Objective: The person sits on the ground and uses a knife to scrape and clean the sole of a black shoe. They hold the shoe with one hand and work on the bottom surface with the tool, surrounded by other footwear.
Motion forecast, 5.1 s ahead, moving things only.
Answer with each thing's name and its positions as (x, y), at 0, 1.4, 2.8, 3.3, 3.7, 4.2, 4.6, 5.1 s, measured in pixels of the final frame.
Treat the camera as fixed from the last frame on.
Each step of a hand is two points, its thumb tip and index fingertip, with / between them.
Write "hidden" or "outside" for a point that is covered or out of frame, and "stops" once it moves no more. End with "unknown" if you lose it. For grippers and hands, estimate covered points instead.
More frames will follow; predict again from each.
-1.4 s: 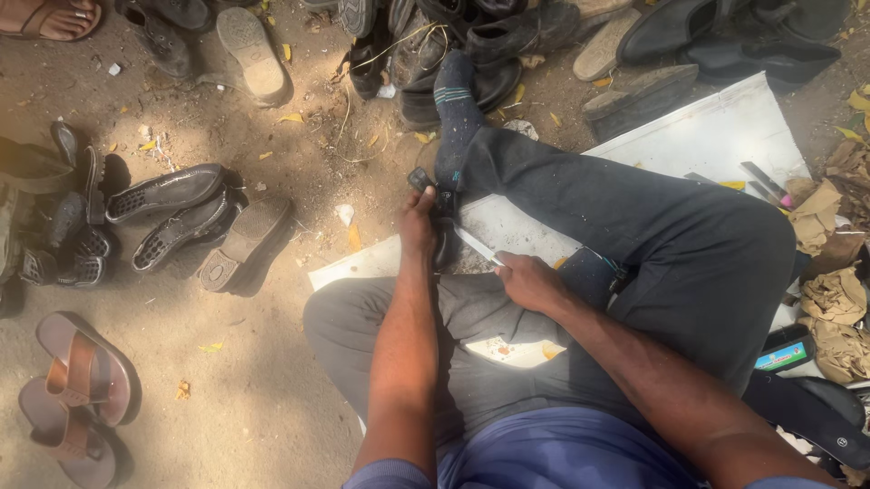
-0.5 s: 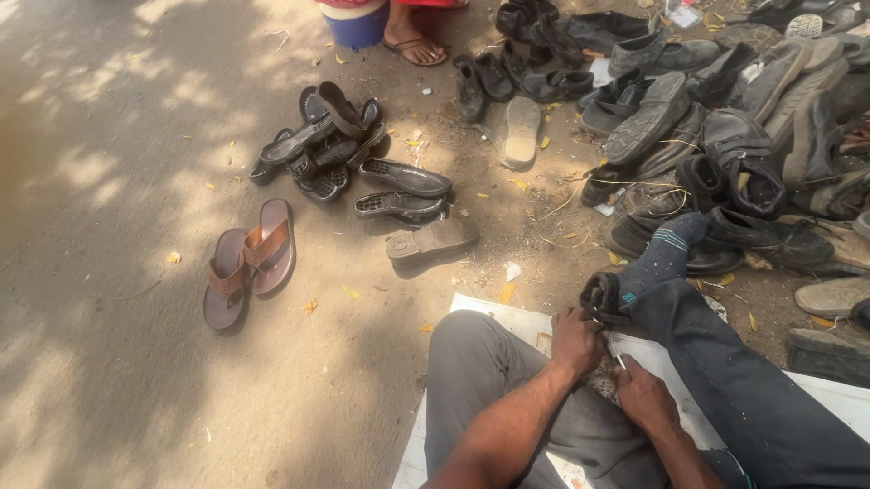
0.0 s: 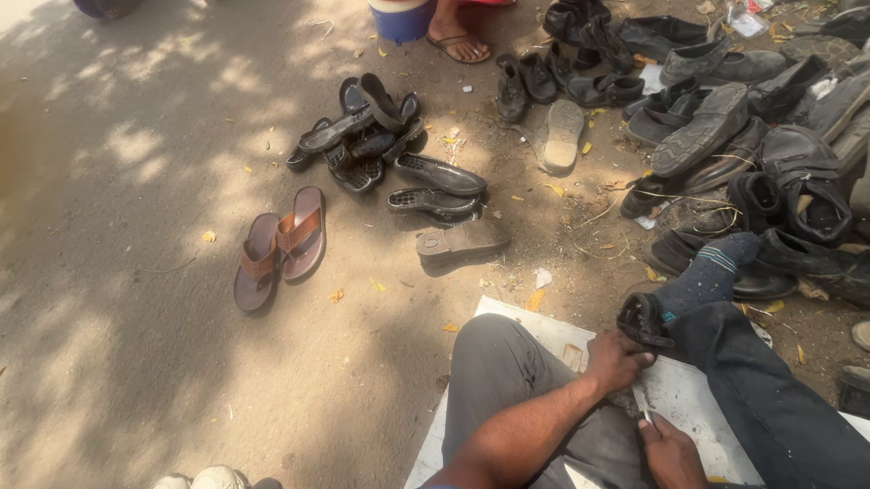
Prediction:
knife: (642, 402) (653, 402) (713, 423) (656, 378) (676, 375) (689, 380) (728, 379) (697, 382)
black shoe sole: (639, 356) (669, 372) (676, 370) (645, 363) (667, 365) (660, 352) (643, 379) (392, 142)
black shoe upper: (644, 322) (641, 330) (586, 333) (633, 323) (806, 376) outside hidden hidden
left hand: (650, 354)/(642, 347) (655, 358)/(640, 338) (612, 357)/(589, 331) (626, 329)/(620, 317) (787, 443)/(806, 426) (660, 357)/(647, 352) (633, 381)/(633, 391) (616, 273)/(615, 278)
right hand: (642, 411)/(642, 403) (638, 421)/(638, 418) (728, 462)/(727, 438) (672, 410)/(673, 386) (692, 425)/(695, 403) (695, 420)/(698, 398) (733, 423)/(743, 401) (706, 421)/(713, 398)

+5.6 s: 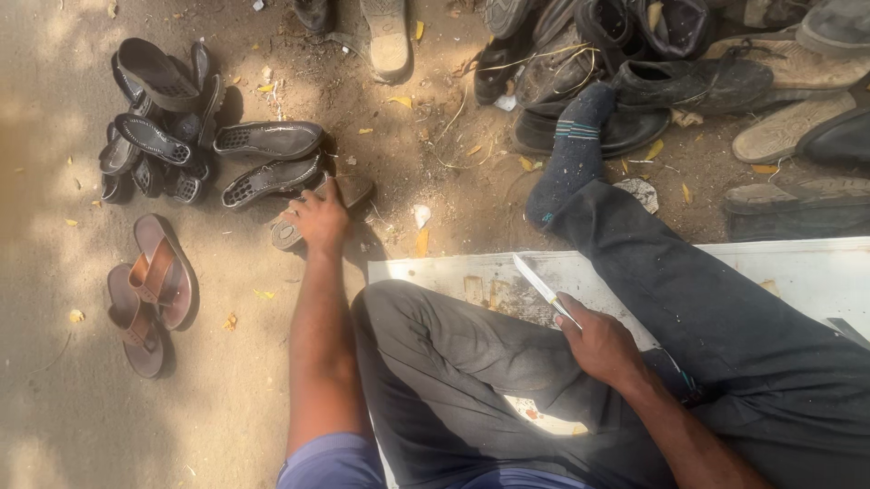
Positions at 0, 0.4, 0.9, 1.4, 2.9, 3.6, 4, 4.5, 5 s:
knife: (544, 289) (541, 295) (543, 287) (547, 286) (531, 253) (519, 267) (514, 276) (517, 259) (526, 259)
dusty strap shoe with brown sole: (321, 211) (400, 173) (455, 191) (508, 218) (507, 221) (515, 222) (512, 223) (502, 216) (512, 224)
left hand: (340, 200)/(328, 180) (391, 187)/(409, 184) (460, 222)/(446, 210) (504, 240)/(512, 225) (513, 232)/(518, 225) (513, 230)/(514, 221) (501, 221)/(501, 211) (493, 232)/(491, 220) (509, 239)/(496, 227)
right hand: (559, 317)/(561, 292) (557, 320)/(557, 294) (559, 313)/(560, 288) (562, 320)/(566, 290) (533, 275)/(539, 255) (514, 282)/(522, 263) (514, 291)/(519, 273) (523, 278)/(527, 257) (526, 276)/(527, 253)

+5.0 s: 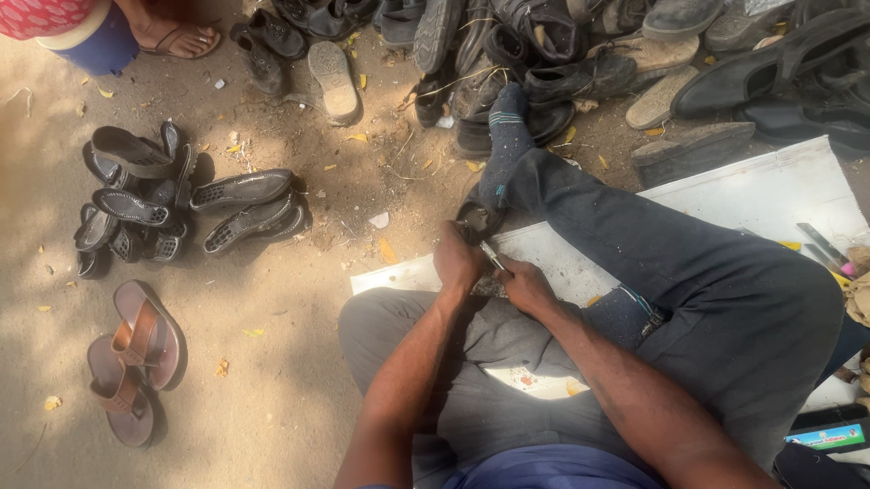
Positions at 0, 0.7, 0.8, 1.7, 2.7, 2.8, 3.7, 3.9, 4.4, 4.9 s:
knife: (493, 257) (494, 263) (493, 267) (532, 310) (522, 299) (527, 298) (524, 247) (526, 247) (520, 248) (517, 267)
dusty strap shoe with brown sole: (474, 228) (475, 225) (477, 227) (515, 241) (505, 237) (507, 241) (456, 248) (460, 253) (462, 252) (470, 251)
left hand: (474, 240)/(460, 232) (477, 237)/(451, 226) (476, 236)/(450, 225) (518, 232)/(505, 228) (502, 260)/(509, 244) (504, 261)/(511, 254) (504, 224)/(500, 216) (505, 222)/(502, 217) (497, 218)/(499, 215) (491, 216)/(494, 212)
right hand: (496, 272)/(493, 252) (493, 273)/(493, 260) (493, 280)/(493, 268) (531, 321)/(535, 304) (518, 308)/(519, 314) (522, 309)/(522, 315) (527, 261)/(529, 253) (525, 257)/(527, 252) (519, 257)/(522, 261) (515, 278)/(519, 270)

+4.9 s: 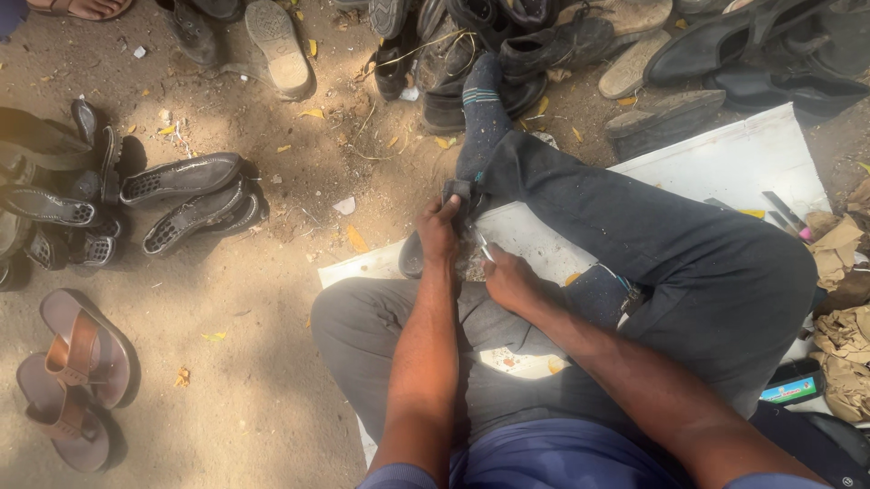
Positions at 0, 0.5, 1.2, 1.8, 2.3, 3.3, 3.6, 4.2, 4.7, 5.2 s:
knife: (485, 250) (481, 264) (489, 251) (478, 226) (478, 244) (510, 295) (507, 299) (502, 305) (474, 233) (467, 230)
dusty strap shoe with brown sole: (435, 236) (431, 236) (444, 236) (448, 221) (449, 215) (483, 240) (487, 239) (483, 242) (475, 239) (470, 238)
dusty dark shoe upper with strap: hidden hidden hidden hidden hidden hidden hidden (457, 219) (441, 213) (428, 214)
left hand: (455, 198)/(458, 194) (439, 198)/(443, 191) (446, 189)/(429, 185) (469, 235)/(459, 227) (471, 229)/(463, 220) (480, 231)/(490, 229) (482, 233)/(491, 229) (466, 238)/(460, 238) (449, 244)/(427, 242) (443, 226)/(453, 245)
right hand: (484, 262)/(487, 253) (483, 275)/(485, 266) (498, 266)/(496, 258) (483, 240)/(481, 234) (482, 254)/(480, 253) (504, 305)/(503, 308) (501, 315)/(504, 313) (503, 329)/(509, 331) (490, 251)/(489, 238) (488, 254)/(485, 236)

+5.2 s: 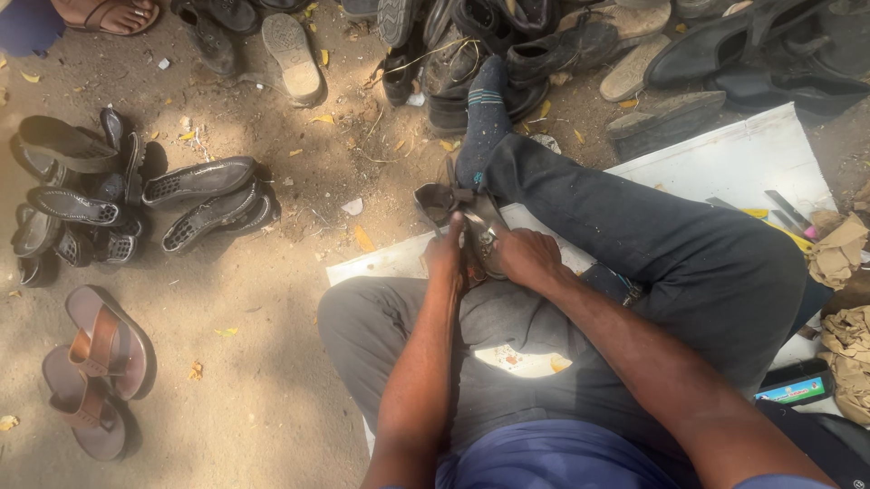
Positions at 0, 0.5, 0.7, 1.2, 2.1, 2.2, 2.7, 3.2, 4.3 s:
knife: (478, 223) (481, 235) (488, 250) (516, 284) (519, 243) (521, 247) (513, 223) (506, 221) (487, 230)
dusty strap shoe with brown sole: (481, 231) (481, 217) (484, 221) (500, 223) (500, 223) (500, 223) (486, 221) (433, 228) (93, 101)
dusty dark shoe upper with strap: (440, 206) (440, 217) (441, 224) (447, 243) (415, 200) (467, 181) hidden hidden hidden
left hand: (455, 219)/(464, 238) (465, 234)/(458, 240) (460, 235)/(457, 240) (456, 256)/(454, 255) (438, 223)/(423, 221) (499, 212)/(483, 207) (484, 214)/(458, 210) (421, 224)/(425, 232) (390, 125)/(384, 129)
right hand: (498, 247)/(496, 229) (494, 249)/(492, 242) (503, 260)/(497, 251) (536, 297)/(526, 281) (527, 260)/(525, 252) (522, 257)/(523, 250) (529, 250)/(528, 232) (523, 247)/(518, 222) (505, 251)/(498, 228)

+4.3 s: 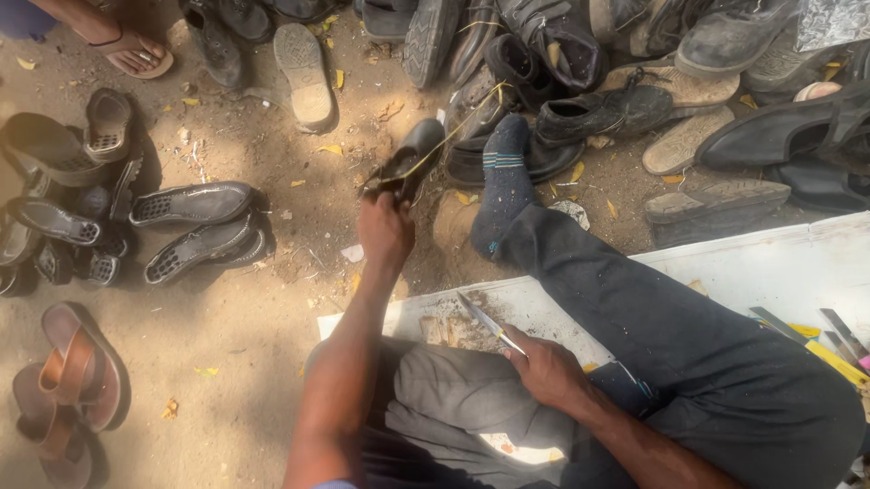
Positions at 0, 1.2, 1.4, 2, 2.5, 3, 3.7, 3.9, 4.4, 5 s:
knife: (493, 326) (472, 300) (472, 305) (476, 309) (466, 303) (462, 342) (490, 354) (492, 370) (492, 361) (509, 347)
small black shoe: (406, 162) (435, 292) (433, 290) (438, 289) (441, 287) (446, 299) (479, 313) (482, 311) (487, 315) (487, 304)
yellow string: (455, 132) (439, 247) (440, 248) (453, 240) (454, 237) (451, 244) (468, 243) (467, 243) (464, 242) (457, 244)
left hand: (405, 202)/(399, 203) (448, 295)/(447, 286) (448, 296)/(447, 290) (447, 293)/(444, 287) (445, 289)/(444, 282) (447, 292)/(447, 288) (474, 293)/(475, 302) (478, 294)/(477, 300) (481, 298)/(488, 300) (495, 331)/(493, 325)
right hand: (509, 353)/(505, 323) (484, 321)/(483, 296) (484, 332)/(483, 303) (487, 331)/(488, 307) (475, 322)/(468, 309) (462, 360)/(462, 345) (483, 365)/(490, 346) (484, 383)/(493, 360) (482, 377)/(482, 368) (504, 359)/(503, 351)

